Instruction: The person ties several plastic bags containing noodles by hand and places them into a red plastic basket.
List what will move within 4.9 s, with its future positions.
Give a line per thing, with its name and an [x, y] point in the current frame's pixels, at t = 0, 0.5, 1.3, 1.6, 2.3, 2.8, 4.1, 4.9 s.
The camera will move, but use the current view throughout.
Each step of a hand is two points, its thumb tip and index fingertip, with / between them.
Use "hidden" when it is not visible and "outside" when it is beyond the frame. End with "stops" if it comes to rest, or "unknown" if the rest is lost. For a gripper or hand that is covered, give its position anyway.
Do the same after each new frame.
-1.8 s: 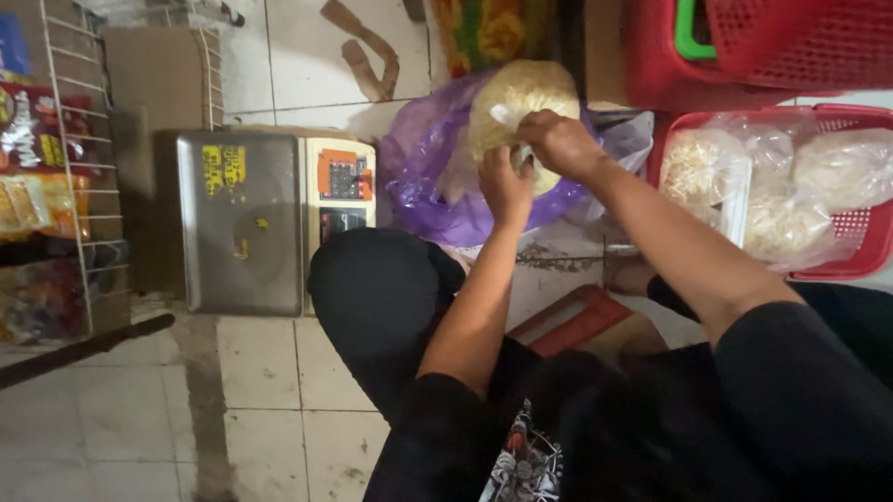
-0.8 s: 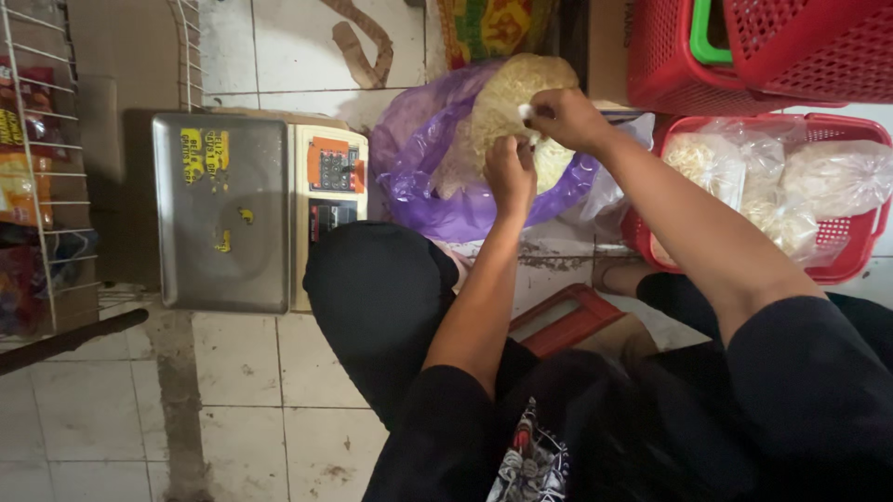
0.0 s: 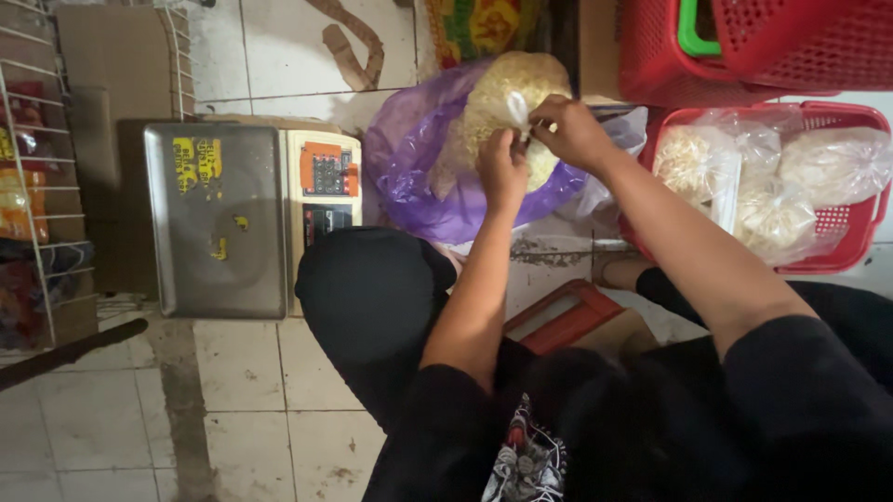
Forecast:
large clear bag of yellow noodles: [512, 112] [517, 119] [544, 121] [528, 99] [731, 43] [731, 43] hidden hidden
red plastic basket: [809, 39] [809, 39] [809, 39] [809, 39] outside outside [513, 185] [509, 196]
small clear bag of noodles: [689, 160] [689, 160] [689, 160] [689, 160] [689, 160] [689, 160] [689, 160] [707, 160]
metal spoon: hidden hidden hidden hidden hidden hidden [540, 302] [526, 284]
narrow white pack of plastic bags: [726, 191] [726, 191] [726, 191] [726, 191] [726, 191] [726, 191] [819, 239] outside
left hand: [523, 145]/[518, 136] [517, 144]/[516, 139] [478, 129]/[473, 124] [489, 133]/[477, 114] outside outside [451, 324]/[421, 258] [462, 314]/[429, 265]
right hand: [536, 134]/[531, 121] [540, 112]/[544, 128] [546, 97]/[551, 89] [620, 186]/[625, 164] outside outside [720, 149]/[727, 131] [698, 148]/[700, 148]

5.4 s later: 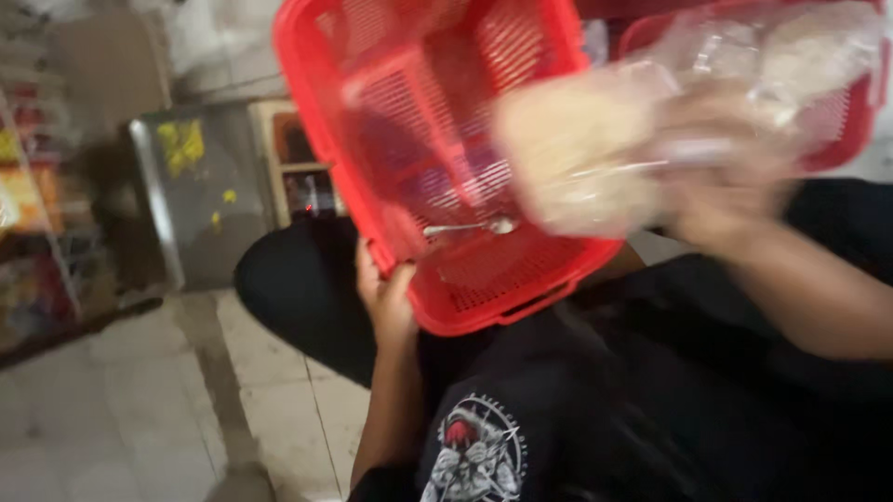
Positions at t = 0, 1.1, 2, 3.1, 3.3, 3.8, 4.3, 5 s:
red plastic basket: [446, 146] [431, 133] [438, 128] [452, 137] [461, 146] [437, 121] [424, 112] [465, 104]
small clear bag of noodles: [579, 156] [467, 222] [473, 238] [450, 234] [441, 243] [477, 225] [473, 207] [465, 205]
small clear bag of noodles: hidden [668, 132] [441, 161] [422, 163] [423, 174] [435, 163] [427, 149] [436, 142]
small clear bag of noodles: [823, 52] [823, 52] [823, 52] [658, 94] [440, 99] [406, 86] [395, 72] [406, 61]
small clear bag of noodles: outside outside outside outside outside outside [717, 45] [761, 77]
metal spoon: [472, 227] [512, 217] hidden hidden hidden hidden hidden hidden
left hand: [409, 264]/[372, 221] [395, 259]/[366, 214] [403, 258]/[370, 216] [409, 260]/[371, 216] [411, 263]/[374, 220] [398, 256]/[368, 212] [383, 241]/[356, 199] [408, 232]/[375, 192]
right hand: [659, 153]/[655, 147] [681, 132]/[689, 136] [487, 211]/[483, 200] [711, 67]/[721, 50] [478, 56]/[481, 40] [482, 130]/[473, 112] [679, 57]/[695, 8] [814, 36]/[803, 29]

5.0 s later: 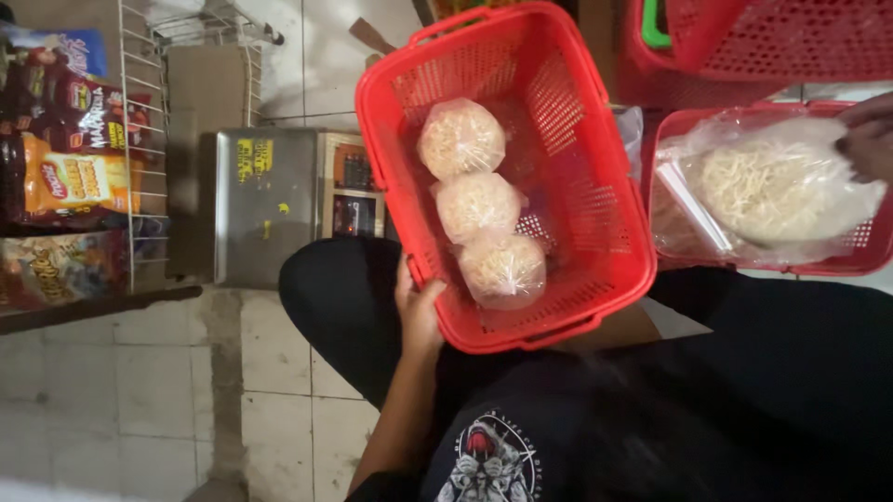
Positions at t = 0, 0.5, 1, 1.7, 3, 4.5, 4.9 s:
red plastic basket: [505, 177] [503, 181] [504, 187] [484, 186] [498, 181] [504, 185] [445, 214]
small clear bag of noodles: [502, 269] [503, 272] [503, 277] [498, 274] [500, 270] [499, 275] [443, 293]
small clear bag of noodles: [477, 208] [474, 211] [475, 216] [465, 216] [470, 207] [471, 213] [400, 214]
small clear bag of noodles: [460, 139] [453, 141] [463, 146] [451, 149] [457, 141] [448, 143] [340, 155]
small clear bag of noodles: [774, 188] [540, 160] [547, 196] [542, 199] [542, 195] [549, 216] [486, 225]
small clear bag of noodles: [823, 180] [823, 180] [823, 180] [770, 169] [671, 143] [515, 122] [414, 135]
left hand: [440, 284]/[415, 244] [447, 291]/[419, 248] [449, 291]/[422, 249] [429, 291]/[411, 252] [449, 287]/[422, 245] [438, 281]/[413, 236] [348, 322]/[304, 275]
right hand: [823, 159]/[813, 151] [598, 144]/[592, 132] [580, 187]/[563, 171] [719, 186]/[706, 177] [804, 64]/[803, 62] [618, 225]/[614, 193] [578, 227]/[567, 189]

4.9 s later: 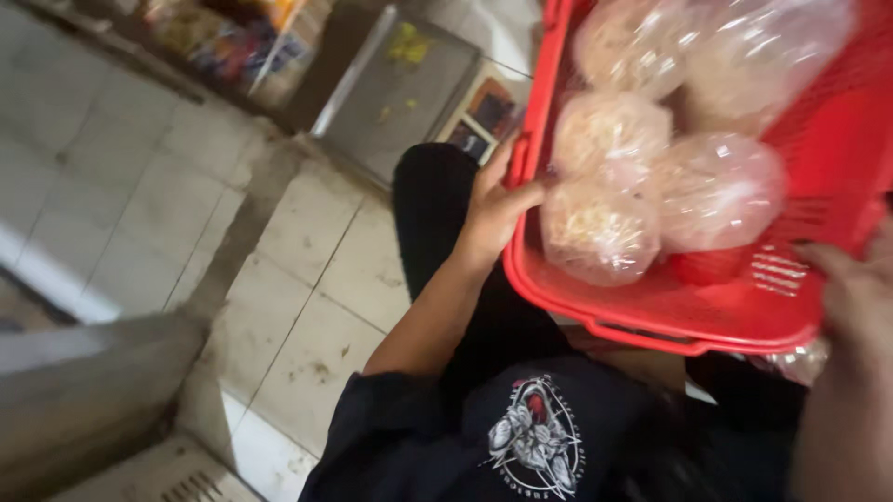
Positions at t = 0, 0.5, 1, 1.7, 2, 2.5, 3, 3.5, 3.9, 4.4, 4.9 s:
red plastic basket: [705, 153] [745, 124] [722, 239] [714, 259] [708, 246] [708, 246] [708, 246] [698, 262] [723, 247] [700, 121] outside
small clear bag of noodles: [600, 230] [625, 219] [622, 310] [616, 309] [615, 310] [615, 310] [615, 310] [615, 305] [637, 310] [620, 193] [582, 11]
small clear bag of noodles: [610, 139] [639, 119] [640, 241] [638, 252] [626, 231] [626, 231] [632, 238] [637, 246] [651, 246] [622, 127] outside
small clear bag of noodles: [631, 45] outside [691, 169] [687, 192] [686, 177] [686, 177] [686, 177] [676, 189] [687, 176] [635, 56] outside
small clear bag of noodles: [714, 191] [767, 176] [720, 297] [701, 310] [695, 304] [695, 304] [695, 304] [693, 303] [726, 302] [721, 156] outside
small clear bag of noodles: [760, 59] [868, 19] [804, 195] [768, 227] [770, 231] [775, 218] [783, 226] [759, 229] [776, 212] [732, 44] outside
left hand: [540, 190]/[530, 126] [560, 164]/[563, 88] [573, 266]/[579, 220] [592, 277]/[596, 218] [749, 259]/[787, 223] [762, 269]/[784, 252] [715, 241]/[761, 196] [604, 259]/[582, 244] [616, 249]/[599, 232] [560, 111]/[566, 91] outside
right hand: [794, 250]/[814, 209] [874, 229]/outside [786, 347]/[811, 319] [787, 237]/[784, 214] [764, 260]/[771, 269] [764, 263]/[753, 266] [754, 294]/[765, 298] [725, 351]/[736, 341] [785, 334]/[797, 323] [815, 157]/[822, 139] outside

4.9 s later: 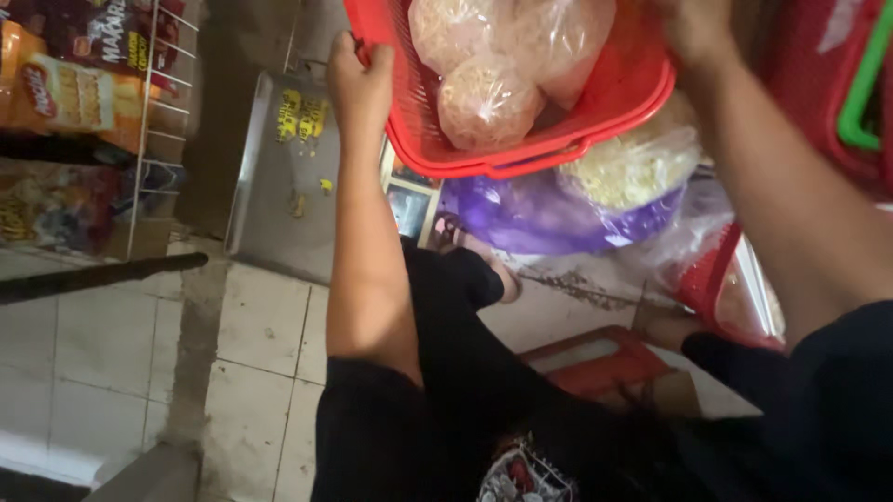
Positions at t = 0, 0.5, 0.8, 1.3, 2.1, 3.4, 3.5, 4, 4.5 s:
red plastic basket: [509, 49] outside outside outside [512, 70] stops
small clear bag of noodles: [487, 102] [435, 30] [418, 38] [425, 36] hidden hidden hidden hidden hidden
small clear bag of noodles: [453, 28] outside outside outside hidden hidden hidden hidden hidden
small clear bag of noodles: [483, 48] outside outside outside hidden hidden hidden hidden hidden
small clear bag of noodles: [561, 35] outside outside outside hidden hidden hidden hidden hidden
small clear bag of noodles: [572, 38] outside outside outside hidden hidden hidden hidden hidden
small clear bag of noodles: hidden hidden hidden hidden hidden [777, 241] [779, 244] [827, 249] [827, 312]
left hand: [379, 38]/[371, 36] [348, 11]/outside [345, 23]/[328, 3] [355, 34]/[333, 12] [550, 136]/[544, 120] [700, 285]/[705, 266] [701, 282]/[704, 263] [701, 303]/[703, 281] [800, 337]/[808, 302]
right hand: [639, 5]/outside outside outside outside [613, 193]/[609, 162] [796, 206]/[797, 205] [798, 225]/[804, 229] [847, 250]/[846, 259] [834, 330]/[838, 321]

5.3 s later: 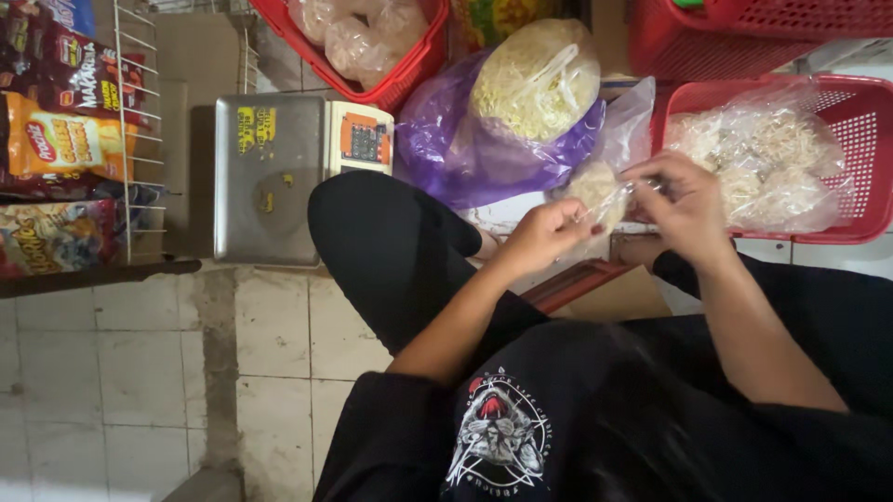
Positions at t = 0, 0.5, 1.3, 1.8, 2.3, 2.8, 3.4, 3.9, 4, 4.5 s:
small clear bag of noodles: [596, 195] [587, 222] [587, 205] [581, 206] [582, 195] [594, 204] [612, 203] [630, 210] [634, 213] [625, 197]
left hand: [590, 229]/[585, 226] [585, 188]/[591, 192] [574, 174]/[575, 183] [566, 180]/[567, 189] [563, 164]/[558, 179] [572, 173]/[563, 178] [632, 223]/[618, 170] [644, 246]/[624, 157] [650, 256]/[635, 155] [619, 213]/[631, 184]
right hand: [634, 185]/[631, 171] [599, 212]/[598, 206] [600, 208]/[614, 194] [580, 205]/[600, 190] [673, 202]/[677, 188] [648, 189]/[645, 181] [632, 175]/[637, 176] [635, 177]/[638, 178] [635, 179]/[638, 179] [667, 198]/[669, 180]

